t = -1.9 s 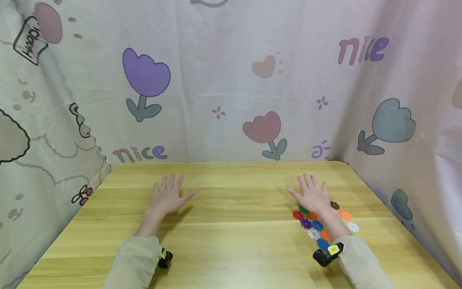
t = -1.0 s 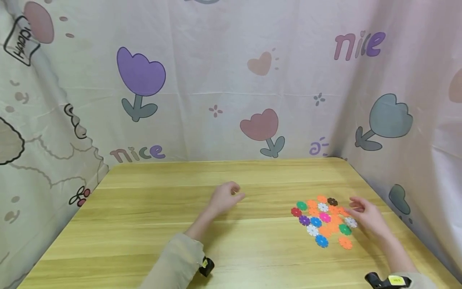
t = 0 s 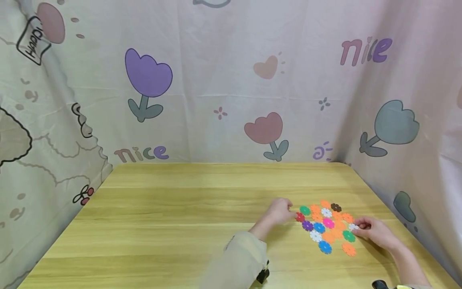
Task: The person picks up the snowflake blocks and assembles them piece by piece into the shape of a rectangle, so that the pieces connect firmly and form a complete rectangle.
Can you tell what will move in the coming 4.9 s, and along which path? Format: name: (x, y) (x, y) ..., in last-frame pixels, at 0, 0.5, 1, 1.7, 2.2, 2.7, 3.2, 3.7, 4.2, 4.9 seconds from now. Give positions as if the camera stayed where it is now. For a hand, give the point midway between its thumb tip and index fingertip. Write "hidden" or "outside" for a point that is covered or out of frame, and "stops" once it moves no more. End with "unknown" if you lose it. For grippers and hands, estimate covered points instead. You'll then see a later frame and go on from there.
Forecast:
red snowflake block: (300, 217) (300, 217) (301, 217) (295, 220) (285, 214) (271, 205) (254, 206) (245, 210) stops
white snowflake block: (353, 228) (353, 229) (354, 228) (355, 229) (348, 223) (318, 207) (286, 205) (262, 207) (256, 209) (251, 210)
left hand: (291, 213) (295, 220) (300, 221) (291, 220) (280, 214) (267, 205) (250, 206) (241, 210) stops
right hand: (352, 230) (351, 230) (351, 230) (352, 231) (345, 223) (315, 209) (282, 205) (258, 208) (252, 210) (247, 212)

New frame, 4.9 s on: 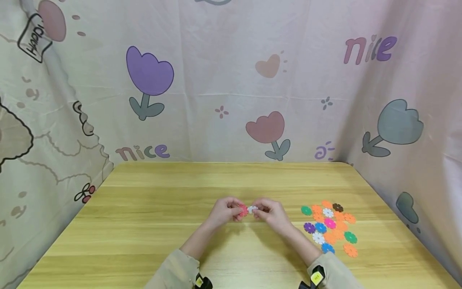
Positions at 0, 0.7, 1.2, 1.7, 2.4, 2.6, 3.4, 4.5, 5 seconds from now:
red snowflake block: (243, 210) (243, 211) (243, 211) (245, 212) (241, 210) (239, 210) (233, 207) stops
white snowflake block: (252, 210) (251, 209) (250, 209) (252, 210) (249, 210) (248, 209) (242, 205) stops
right hand: (248, 212) (247, 213) (247, 215) (251, 213) (249, 213) (253, 212) (297, 205) (303, 213) (296, 210)

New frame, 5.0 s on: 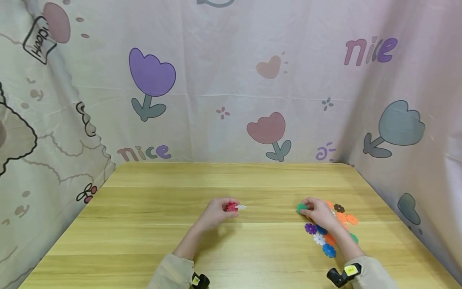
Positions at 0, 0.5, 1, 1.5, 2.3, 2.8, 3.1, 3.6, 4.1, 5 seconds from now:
green snowflake block: (302, 209) (276, 204) (257, 205) (250, 205) (249, 207) (248, 209) (248, 211) (248, 212) (247, 210) (244, 210)
right hand: (297, 211) (272, 205) (252, 207) (245, 205) (243, 206) (243, 209) stops

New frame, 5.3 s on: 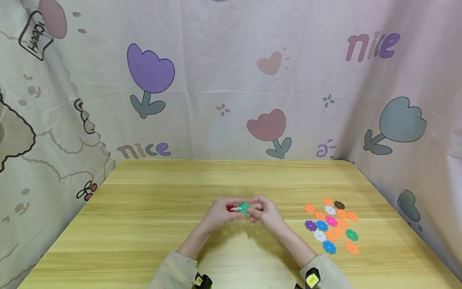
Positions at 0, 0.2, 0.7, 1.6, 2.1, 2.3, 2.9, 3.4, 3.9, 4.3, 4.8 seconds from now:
orange snowflake block: (310, 209) (310, 209) (310, 209) (310, 209) (308, 209) (309, 209) (304, 208) (276, 207) (253, 208) (251, 206) (249, 207)
right hand: (243, 210) (243, 210) (257, 206) (305, 198) (306, 210) (305, 211) (302, 207) (274, 208) (249, 210) (247, 210) (246, 212)

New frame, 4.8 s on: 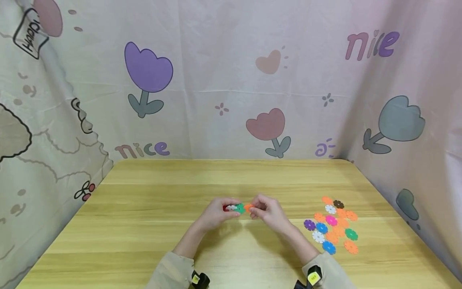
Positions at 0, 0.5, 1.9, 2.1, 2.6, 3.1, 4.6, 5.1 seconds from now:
purple snowflake block: (310, 225) (310, 225) (310, 225) (310, 225) (310, 225) (309, 223) (261, 207) (257, 208)
right hand: (245, 212) (244, 212) (278, 203) (290, 204) (305, 221) (305, 227) (256, 209) (251, 209)

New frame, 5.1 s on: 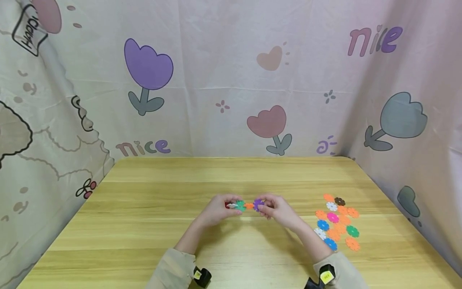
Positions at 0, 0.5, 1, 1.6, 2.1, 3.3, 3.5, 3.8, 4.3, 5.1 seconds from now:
orange snowflake block: (321, 214) (321, 214) (321, 214) (321, 214) (321, 214) (315, 214) (308, 212) (297, 209) (280, 205) (269, 202)
right hand: (252, 207) (250, 206) (253, 203) (289, 202) (317, 204) (311, 213) (304, 211) (293, 208) (274, 206) (265, 204)

